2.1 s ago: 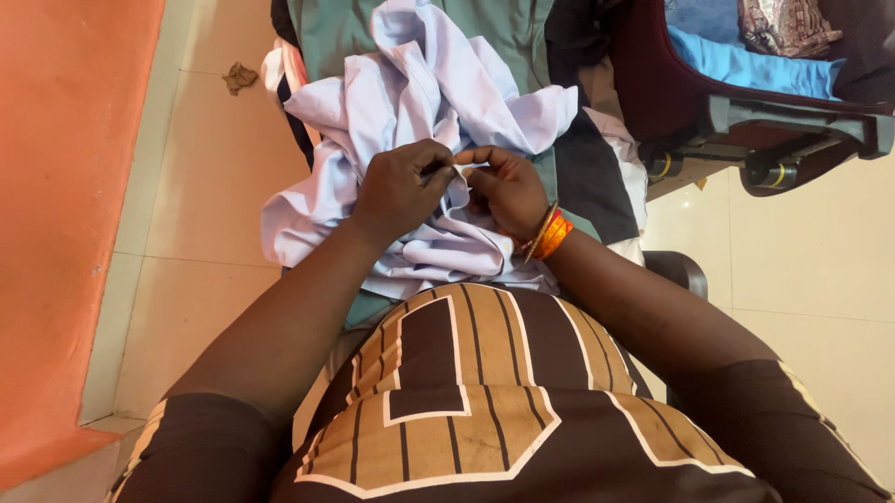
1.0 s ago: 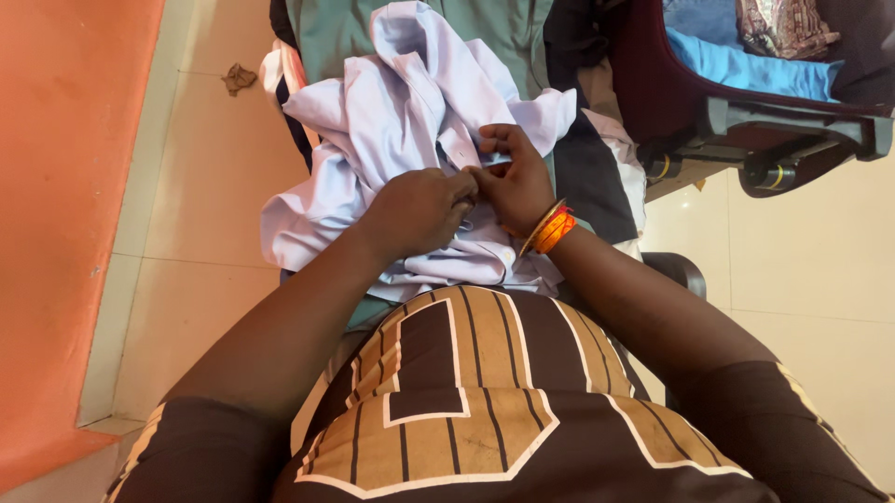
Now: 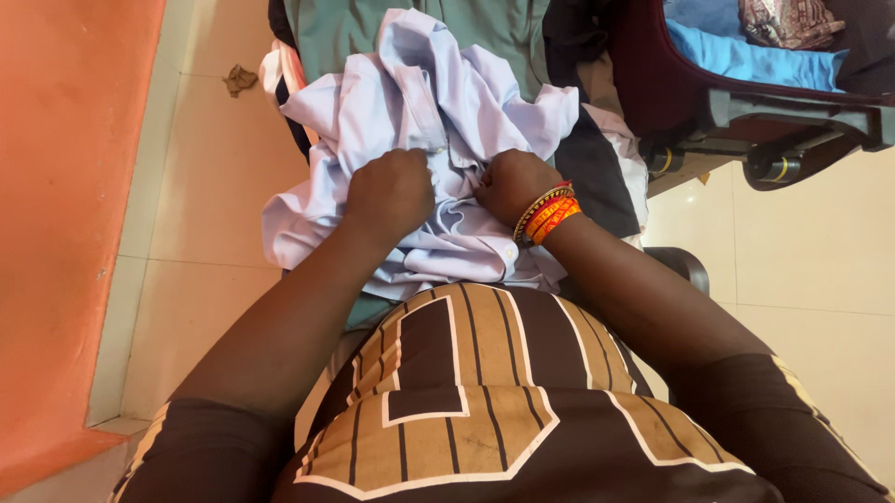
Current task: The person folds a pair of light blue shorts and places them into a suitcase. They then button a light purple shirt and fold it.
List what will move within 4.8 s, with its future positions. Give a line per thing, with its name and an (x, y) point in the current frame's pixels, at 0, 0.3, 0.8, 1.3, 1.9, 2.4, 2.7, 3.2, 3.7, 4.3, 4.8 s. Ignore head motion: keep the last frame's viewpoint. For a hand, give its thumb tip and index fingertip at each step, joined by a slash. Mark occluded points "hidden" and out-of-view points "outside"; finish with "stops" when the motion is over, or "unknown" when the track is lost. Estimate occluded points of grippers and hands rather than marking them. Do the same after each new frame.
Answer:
light purple button-up shirt: (436, 156) (440, 157) (441, 154) (465, 176) (470, 182) (435, 135) (434, 128) (434, 131) (427, 135) stops
left hand: (429, 178)/(419, 174) (423, 173)/(413, 170) (435, 169)/(422, 160) (460, 142)/(449, 136) (459, 151)/(453, 143) (462, 158)/(458, 150) (462, 163)/(460, 155) (462, 164)/(459, 158) (459, 176)/(458, 166) (454, 176)/(456, 176) (465, 177)/(461, 181)
right hand: (478, 190)/(488, 191) (478, 160)/(504, 180) (474, 172)/(485, 177) (514, 124)/(507, 117) (485, 147)/(495, 136) (477, 163)/(484, 156) (482, 160)/(484, 156) (477, 168)/(479, 158) (476, 176)/(477, 176) (467, 186)/(477, 180) (467, 181)/(475, 169)

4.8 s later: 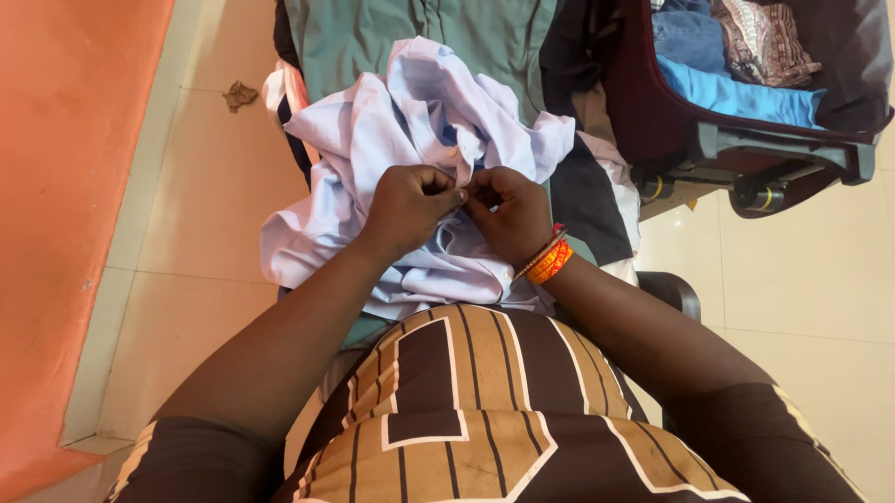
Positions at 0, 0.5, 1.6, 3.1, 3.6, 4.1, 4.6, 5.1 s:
light purple button-up shirt: (427, 156) (427, 152) (426, 151) (460, 191) (461, 192) stops
left hand: (463, 194)/(458, 198) (456, 187)/(457, 190) (458, 186)/(456, 194) (442, 181)/(459, 141) (443, 185)/(439, 173) (446, 205)/(441, 187) (447, 194)/(439, 178) (457, 186)/(451, 169)
right hand: (464, 198)/(472, 186) (465, 197)/(465, 181) (463, 199)/(468, 186) (476, 178)/(471, 169) (479, 171)/(472, 168) (477, 175)/(478, 168) (481, 173)/(482, 170) (483, 171)/(487, 168)

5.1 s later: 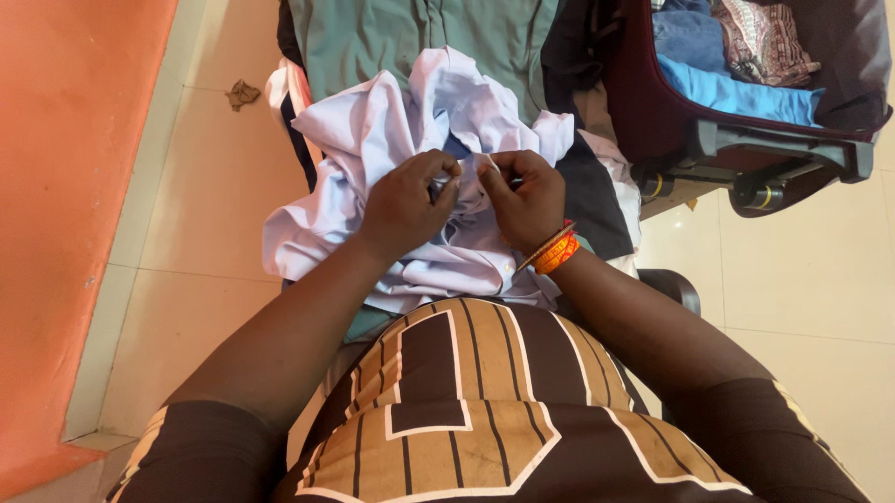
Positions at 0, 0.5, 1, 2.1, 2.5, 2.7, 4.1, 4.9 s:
light purple button-up shirt: (467, 193) (430, 137) (428, 137) (426, 146) (424, 144) (421, 132) (438, 195) (466, 143)
left hand: (457, 183)/(452, 167) (462, 183)/(452, 164) (457, 182)/(441, 164) (460, 185)/(460, 169) (454, 186)/(451, 169) (452, 182)/(450, 168) (435, 121)/(413, 116) (401, 28)/(353, 24)
right hand: (483, 169)/(487, 166) (470, 180)/(472, 170) (469, 185)/(471, 171) (473, 190)/(470, 177) (478, 175)/(470, 174) (469, 189)/(468, 187) (472, 134)/(479, 128) outside

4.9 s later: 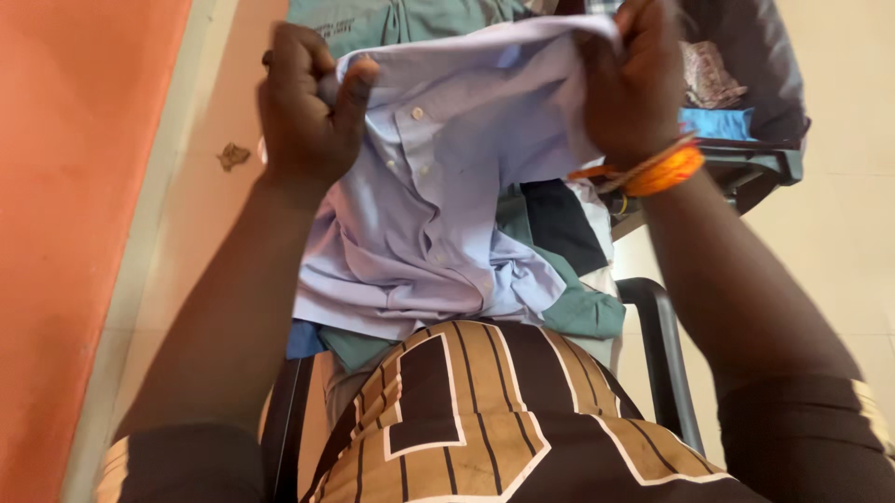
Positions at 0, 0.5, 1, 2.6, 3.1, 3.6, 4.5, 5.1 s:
light purple button-up shirt: (441, 175) (495, 198) (472, 198) (472, 116) (464, 171) (456, 157) (443, 169) (432, 168)
left hand: (371, 77)/(327, 76) (337, 196)/(320, 156) (284, 137)/(275, 138) (196, 78)/(189, 60) outside outside (604, 307)/(593, 252) (598, 329)/(608, 312)
right hand: (587, 36)/(602, 32) (667, 112)/(666, 95) (691, 79)/(692, 81) (703, 186)/(697, 172) (629, 60)/(632, 53) (570, 7)/outside (622, 66)/(629, 77) (599, 35)/(598, 32)

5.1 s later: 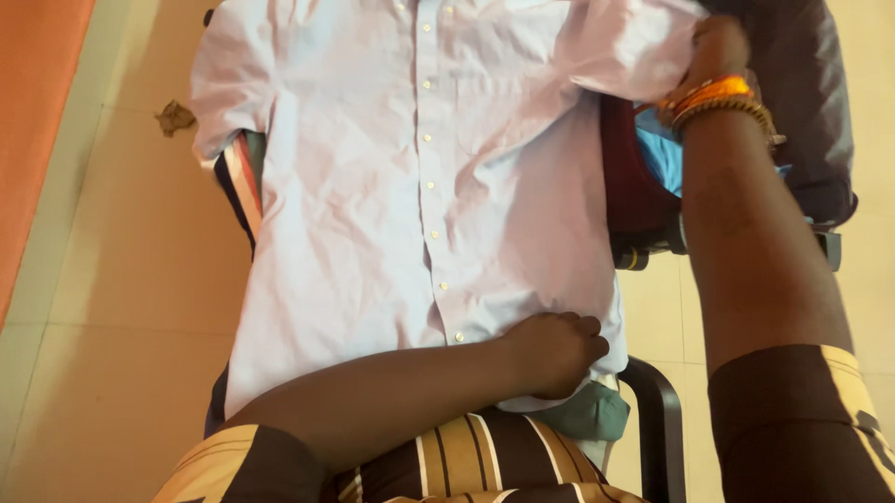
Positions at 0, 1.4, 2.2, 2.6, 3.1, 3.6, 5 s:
light purple button-up shirt: (427, 175) (393, 159) (423, 221) (414, 237) (408, 260) (405, 271) (390, 203)
left hand: (581, 378)/(593, 360) (576, 79)/(535, 63) (440, 41)/(418, 51) (429, 60)/(408, 74) (470, 132)/(442, 143) (428, 184)/(407, 168) outside
right hand: (631, 47)/(629, 41) (590, 364)/(602, 323) (515, 398)/(505, 361) (504, 396)/(501, 369) (481, 408)/(488, 392) (478, 455)/(480, 440) (498, 391)/(488, 377)

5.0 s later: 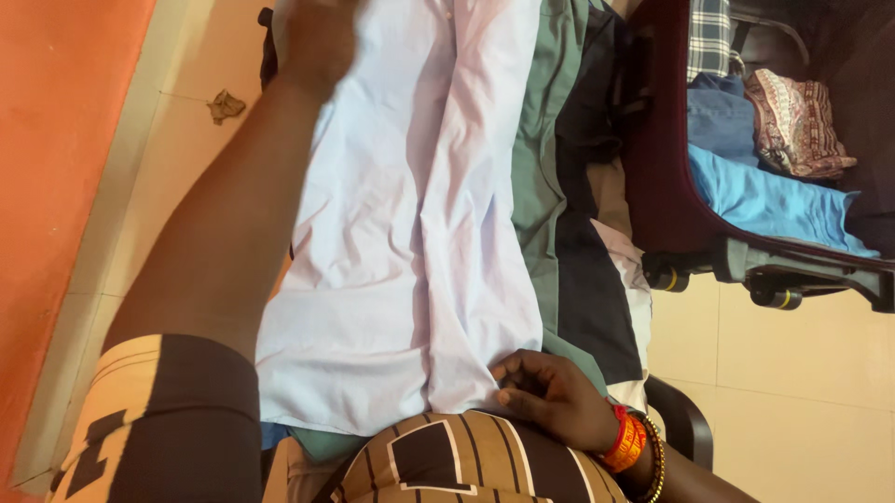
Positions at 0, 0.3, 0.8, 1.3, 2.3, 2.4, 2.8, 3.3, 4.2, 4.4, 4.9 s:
light purple button-up shirt: (413, 203) (419, 213) (398, 229) (396, 233) (441, 191) (440, 185) (471, 204) (455, 224) (460, 215) (466, 233) (470, 213)
left hand: outside (417, 64)/(418, 61) (274, 310)/(278, 301) (306, 345)/(304, 328) (370, 6)/outside outside (529, 126)/(505, 65) (490, 249)/(474, 181) (447, 405)/(456, 345) (469, 397)/(478, 336) (483, 404)/(482, 328)
right hand: (503, 395)/(493, 381) (490, 420)/(484, 395) (485, 416)/(483, 397) (320, 328)/(338, 324) (454, 382)/(469, 364) (454, 381)/(468, 362) (447, 391)/(468, 376) (458, 440)/(478, 320) (472, 319)/(470, 274) (477, 259)/(505, 193) (443, 60)/(487, 7)

